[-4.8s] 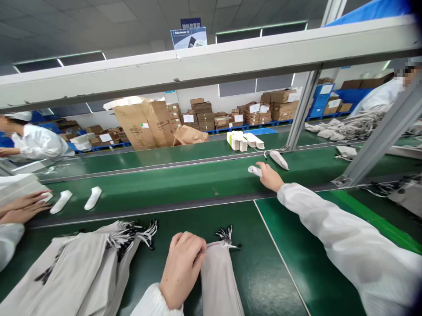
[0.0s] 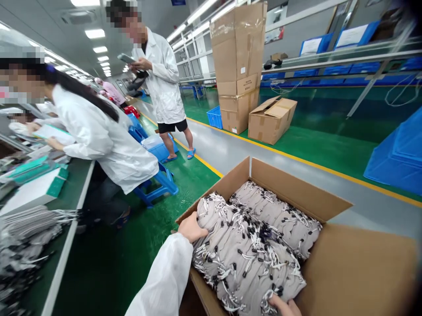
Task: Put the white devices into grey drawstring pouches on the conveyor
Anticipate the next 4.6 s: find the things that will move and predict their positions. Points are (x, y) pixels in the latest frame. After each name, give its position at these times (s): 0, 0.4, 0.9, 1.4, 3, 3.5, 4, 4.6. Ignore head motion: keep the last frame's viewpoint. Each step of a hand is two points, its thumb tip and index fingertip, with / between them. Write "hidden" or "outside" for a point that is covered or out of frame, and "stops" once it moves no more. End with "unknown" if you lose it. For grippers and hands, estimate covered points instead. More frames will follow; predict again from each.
bundle of grey pouches: (244, 259) (256, 235) (232, 191) hidden hidden hidden hidden hidden
bundle of grey pouches: (277, 215) (277, 215) (277, 215) (277, 215) (277, 215) (277, 215) (275, 215) (268, 223)
left hand: (206, 232)/(201, 220) (201, 242)/(189, 214) (67, 309)/(20, 242) unknown

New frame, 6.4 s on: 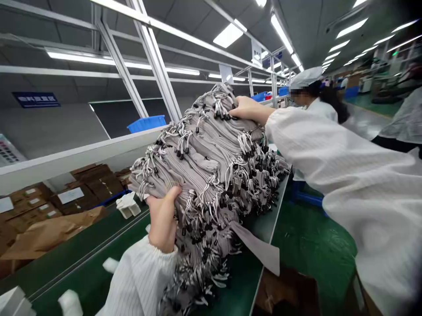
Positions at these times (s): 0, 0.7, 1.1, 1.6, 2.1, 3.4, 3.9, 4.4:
bundle of grey pouches: (201, 158) (231, 184) (219, 204) stops
white handheld device: hidden (165, 226) (165, 226) (150, 239) (138, 251) outside stops
white handheld device: hidden (94, 287) (94, 287) (94, 287) (94, 287) (94, 287) (114, 248) (129, 217)
left hand: (179, 186)/(160, 186) (202, 218)/(195, 207) outside unknown

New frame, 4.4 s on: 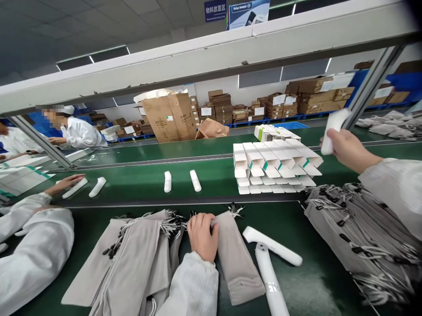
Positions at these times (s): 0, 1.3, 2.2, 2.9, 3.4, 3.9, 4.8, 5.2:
grey drawstring pouch: (237, 259) (229, 249) (259, 168) stops
white handheld device: (196, 181) (196, 181) (219, 178) hidden hidden hidden hidden hidden
grey drawstring pouch: hidden hidden (236, 272) (236, 257) (239, 261) (262, 190) (284, 173) (284, 173)
white handheld device: (167, 182) (167, 182) (167, 182) (167, 182) (167, 182) (167, 182) (219, 193) hidden
grey drawstring pouch: hidden hidden hidden hidden hidden (233, 274) (233, 267) (226, 261)
left hand: (213, 224)/(216, 222) (196, 210)/(191, 213) (220, 234)/(223, 238) (231, 217)/(227, 218) (213, 221)/(214, 228) (212, 226)/(213, 217) (219, 228)/(217, 231) (199, 213)/(195, 217)
right hand: (330, 130)/(322, 133) (252, 208)/(253, 203) (222, 182)/(218, 171) (235, 223)/(233, 223) (239, 220)/(237, 219) (260, 153)/(258, 162) (212, 194)/(218, 163) (233, 213)/(230, 209)

